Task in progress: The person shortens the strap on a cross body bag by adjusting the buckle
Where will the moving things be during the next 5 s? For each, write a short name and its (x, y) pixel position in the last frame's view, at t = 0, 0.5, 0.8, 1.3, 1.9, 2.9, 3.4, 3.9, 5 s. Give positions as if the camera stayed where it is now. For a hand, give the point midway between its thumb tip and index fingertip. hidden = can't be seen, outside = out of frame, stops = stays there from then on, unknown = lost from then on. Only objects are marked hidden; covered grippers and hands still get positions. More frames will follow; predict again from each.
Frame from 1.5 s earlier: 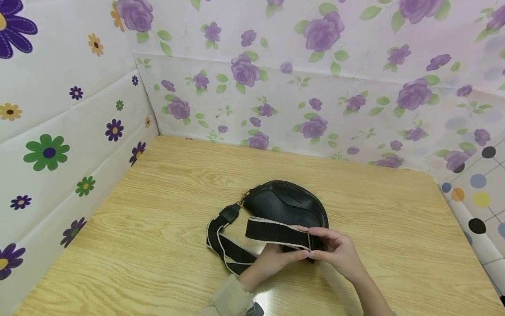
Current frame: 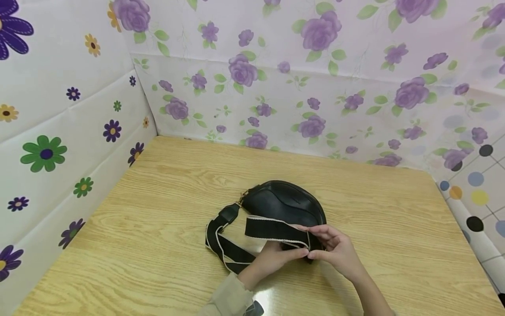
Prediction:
left hand: (303, 237) (301, 238) (301, 240) (299, 242) (295, 248) (289, 241) (284, 239) (281, 242) (279, 242)
right hand: (305, 239) (301, 238) (298, 240) (297, 245) (294, 242) (302, 236) (304, 235) (307, 236) (310, 235)

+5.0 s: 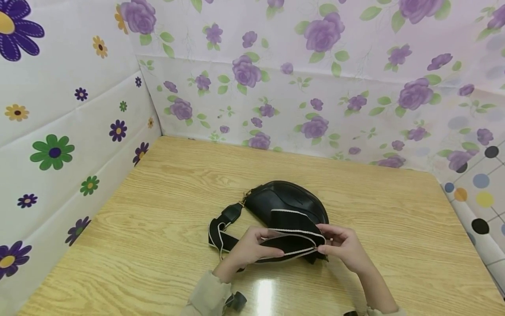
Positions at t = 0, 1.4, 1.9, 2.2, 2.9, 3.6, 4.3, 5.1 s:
left hand: (281, 242) (269, 239) (265, 240) (263, 240) (256, 240) (248, 239) (240, 239) (227, 240)
right hand: (312, 235) (319, 234) (319, 233) (320, 235) (322, 235) (322, 234) (326, 239) (328, 241)

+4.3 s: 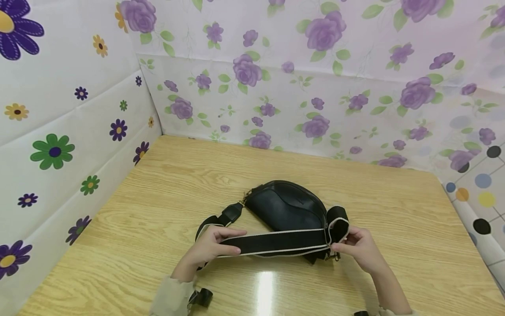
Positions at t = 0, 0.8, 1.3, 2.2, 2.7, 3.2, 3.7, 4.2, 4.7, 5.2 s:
left hand: (240, 239) (228, 240) (220, 239) (212, 239) (210, 239) (208, 239) (202, 239) (207, 247) (211, 251) (225, 255)

